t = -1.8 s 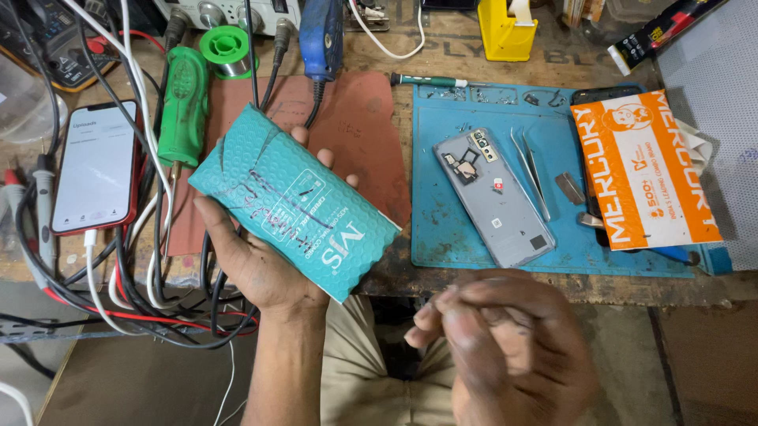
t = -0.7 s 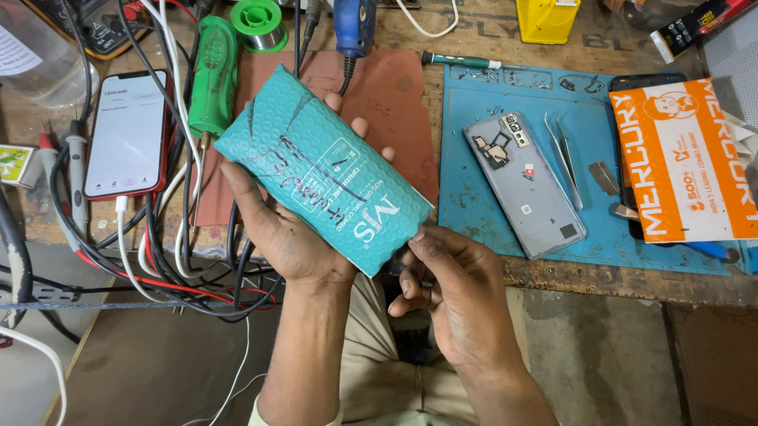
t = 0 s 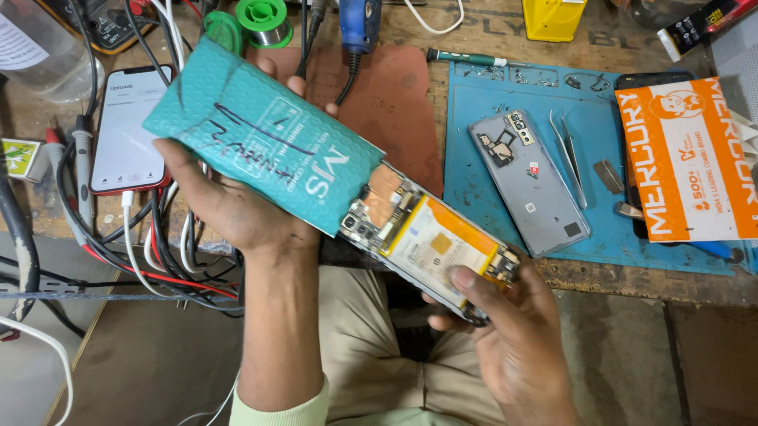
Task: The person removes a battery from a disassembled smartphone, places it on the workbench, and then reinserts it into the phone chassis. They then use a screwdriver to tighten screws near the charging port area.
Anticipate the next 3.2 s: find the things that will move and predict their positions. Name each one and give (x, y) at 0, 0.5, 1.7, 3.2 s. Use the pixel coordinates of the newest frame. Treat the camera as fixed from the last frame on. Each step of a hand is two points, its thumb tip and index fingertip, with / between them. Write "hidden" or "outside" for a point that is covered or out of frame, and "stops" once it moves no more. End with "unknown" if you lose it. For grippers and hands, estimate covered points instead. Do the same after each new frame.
teal bubble-wrap pouch: (263, 137) (382, 136) (363, 159) (363, 159)
opened phone chassis with orange flex cables: (426, 240) (532, 262) (380, 190) (314, 209)
white and yellow phone battery: (441, 246) (545, 277) (395, 214) (431, 152)
left hand: (157, 141)/(230, 64) (365, 121)/(335, 74) (372, 204)/(374, 170) (252, 200)/(334, 166)
right hand: (469, 276)/(471, 251) (564, 309)/(567, 278) (456, 243)/(455, 214) (462, 126)/(533, 81)

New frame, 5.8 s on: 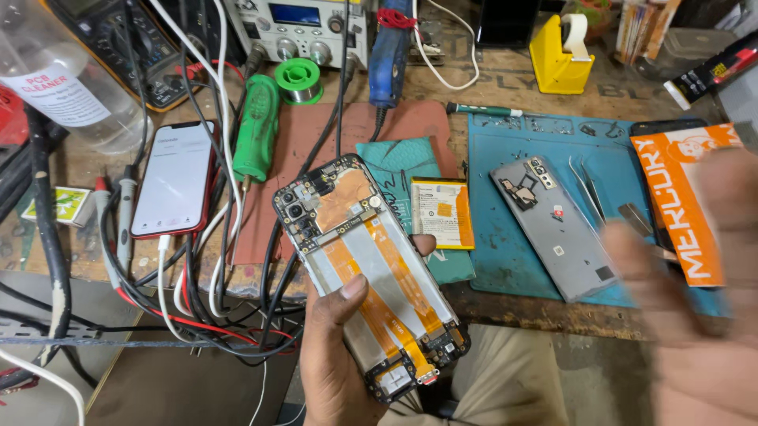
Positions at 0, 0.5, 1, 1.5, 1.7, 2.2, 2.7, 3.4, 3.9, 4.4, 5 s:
teal bubble-wrap pouch: (405, 201) (405, 201) (405, 201) (405, 201) (405, 201) (405, 201) (405, 201) (405, 201) (421, 212) (390, 247) (340, 223)
opened phone chassis with orange flex cables: (372, 277) (356, 269) (339, 268) (304, 240) (320, 225) (495, 189) (574, 190) (559, 206) (581, 207) (442, 228) (402, 221)
white and yellow phone battery: (442, 214) (442, 214) (442, 214) (442, 214) (442, 214) (442, 214) (435, 197) (288, 157) stops
left hand: (351, 280)/(361, 219) (340, 276)/(357, 218) (307, 270)/(342, 215) (304, 265)/(296, 216) (334, 249)/(312, 203) (425, 247)/(402, 168) (443, 235)/(394, 131) (373, 230)/(420, 176) (409, 267)/(444, 187) (407, 285)/(331, 135) (369, 263)/(371, 203)
right hand: outside (642, 168)/(606, 94) (674, 279)/(643, 135) (440, 301)/(448, 244) (448, 263)/(454, 213) (575, 252)/(575, 200) (634, 283)/(650, 235) (622, 287)/(643, 237) (647, 289)/(664, 239) (521, 269)/(531, 220) (479, 291)/(477, 261)

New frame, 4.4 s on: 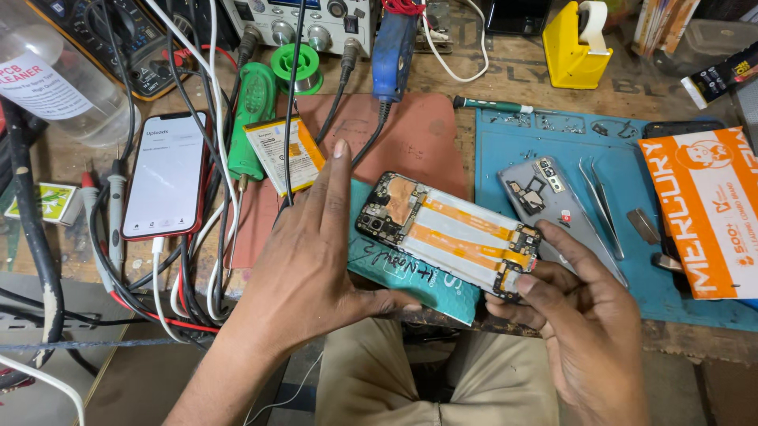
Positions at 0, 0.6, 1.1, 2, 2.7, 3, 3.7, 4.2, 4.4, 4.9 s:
teal bubble-wrap pouch: (397, 265) (332, 228) stops
opened phone chassis with orange flex cables: (448, 234) (407, 230) (398, 225) (396, 228) (394, 227) (394, 227) (391, 225) (391, 225) (391, 226) (407, 222)
left hand: (412, 302)/(335, 146) (373, 277)/(377, 217) (417, 314)/(397, 273) (411, 315)/(394, 286) (408, 310)/(392, 282) (415, 306)/(393, 280) (413, 309)/(390, 278) (414, 309)/(390, 279) (413, 309)/(388, 279) (377, 268)/(332, 217)
right hand: (528, 282)/(540, 229) (483, 303)/(483, 270) (451, 302)/(448, 274) (446, 311)/(438, 289) (454, 319)/(434, 292) (446, 299)/(442, 282) (442, 297)/(436, 278) (440, 300)/(430, 272) (443, 295)/(430, 277) (466, 281)/(453, 267)

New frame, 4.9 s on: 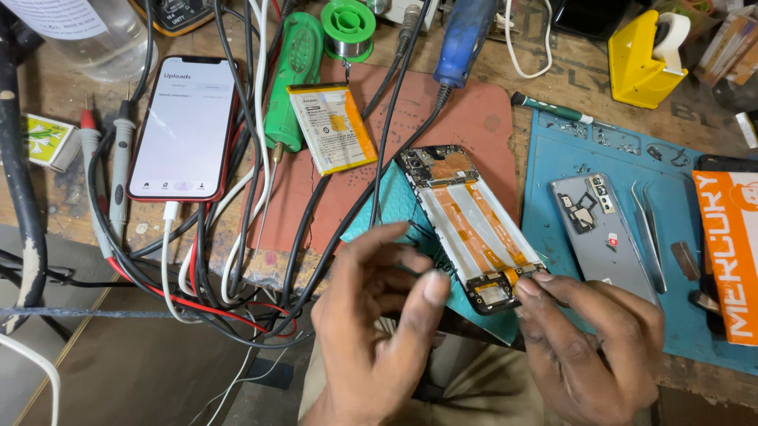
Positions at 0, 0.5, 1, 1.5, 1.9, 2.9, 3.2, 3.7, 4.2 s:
opened phone chassis with orange flex cables: (469, 227) (488, 175) (504, 177) (438, 186) (434, 196) (429, 206) (425, 206) (426, 205) (441, 190)
left hand: (454, 283)/(403, 214) (494, 239)/(375, 170) (463, 224)/(430, 166) (513, 246)/(491, 211) (512, 260)/(490, 227) (528, 283)/(512, 236) (518, 280)/(499, 228) (510, 275)/(499, 236) (514, 270)/(509, 229)
right hand: (526, 302)/(525, 288) (593, 304)/(614, 227) (618, 217)/(608, 176) (582, 270)/(551, 236) (566, 268)/(547, 247) (550, 282)/(557, 257) (539, 288)/(545, 262) stops

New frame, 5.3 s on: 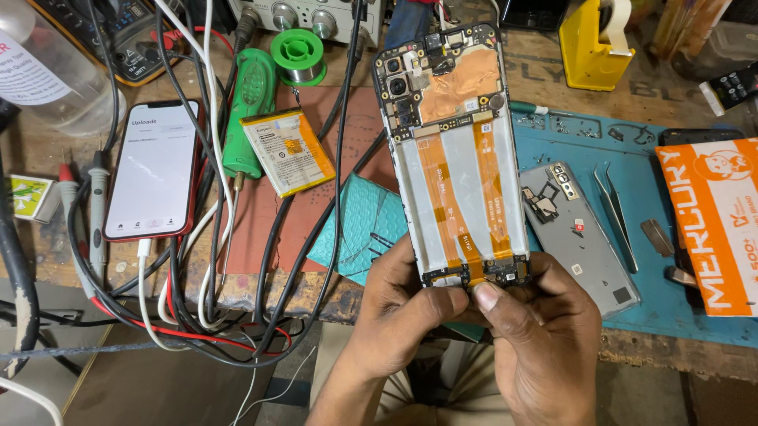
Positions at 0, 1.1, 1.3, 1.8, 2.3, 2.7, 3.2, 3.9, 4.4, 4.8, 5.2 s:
opened phone chassis with orange flex cables: (455, 160) (446, 161) (451, 164) (447, 165) (443, 165) (441, 164) (446, 164) (450, 169) (442, 172) (441, 169) (439, 166)
orange Mercury packet: (714, 227) (714, 227) (714, 227) (740, 228) outside outside outside outside stops
black phone mid-frame: (693, 137) (693, 137) (693, 137) (693, 137) (693, 137) (693, 137) (693, 137) (715, 202) outside (739, 159) (710, 159)
left hand: (452, 294)/(465, 246) (473, 282)/(472, 261) (477, 281)/(475, 258) (474, 275)/(470, 254) (473, 277)/(468, 256) (471, 275)/(467, 254) (473, 274)/(468, 254) (474, 274)/(470, 256) (469, 276)/(466, 256) (467, 275)/(462, 259) (465, 276)/(461, 260)
right hand: (493, 291)/(493, 264) (503, 295)/(494, 276) (507, 302)/(498, 269) (736, 272)/outside outside outside outside outside outside outside outside

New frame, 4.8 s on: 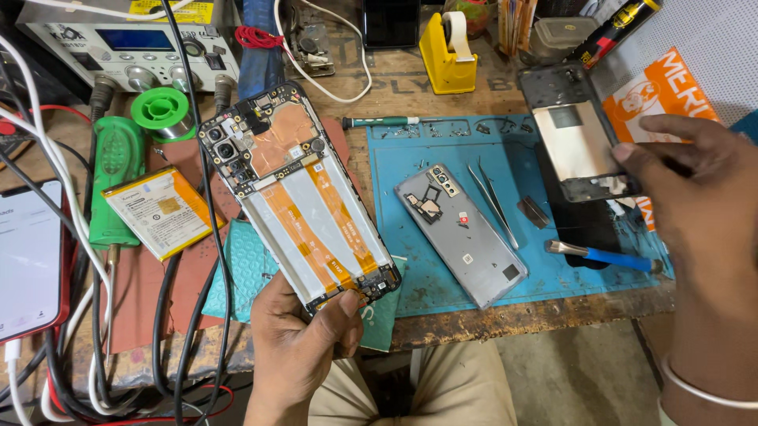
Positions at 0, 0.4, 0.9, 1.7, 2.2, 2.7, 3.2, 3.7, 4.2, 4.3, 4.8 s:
black phone mid-frame: (577, 133) (559, 135) stops
thin black antenna cable: hidden hidden hidden (579, 234) (508, 232) (475, 198) (383, 203) (363, 221) (374, 198) (374, 197) (370, 189)
left hand: (344, 297)/(343, 281) (343, 298)/(342, 282) (345, 298)/(342, 279) (345, 304)/(344, 281) (344, 308)/(345, 281) (345, 310)/(348, 285) (351, 315)/(355, 283) stops
right hand: (629, 153)/(656, 125) (631, 149)/(647, 133) (632, 238)/(624, 222) (527, 270)/(515, 252) (479, 270)/(482, 251) (422, 291)/(437, 241) (397, 291)/(435, 213) (399, 288)/(439, 205) (398, 289)/(450, 203) stops

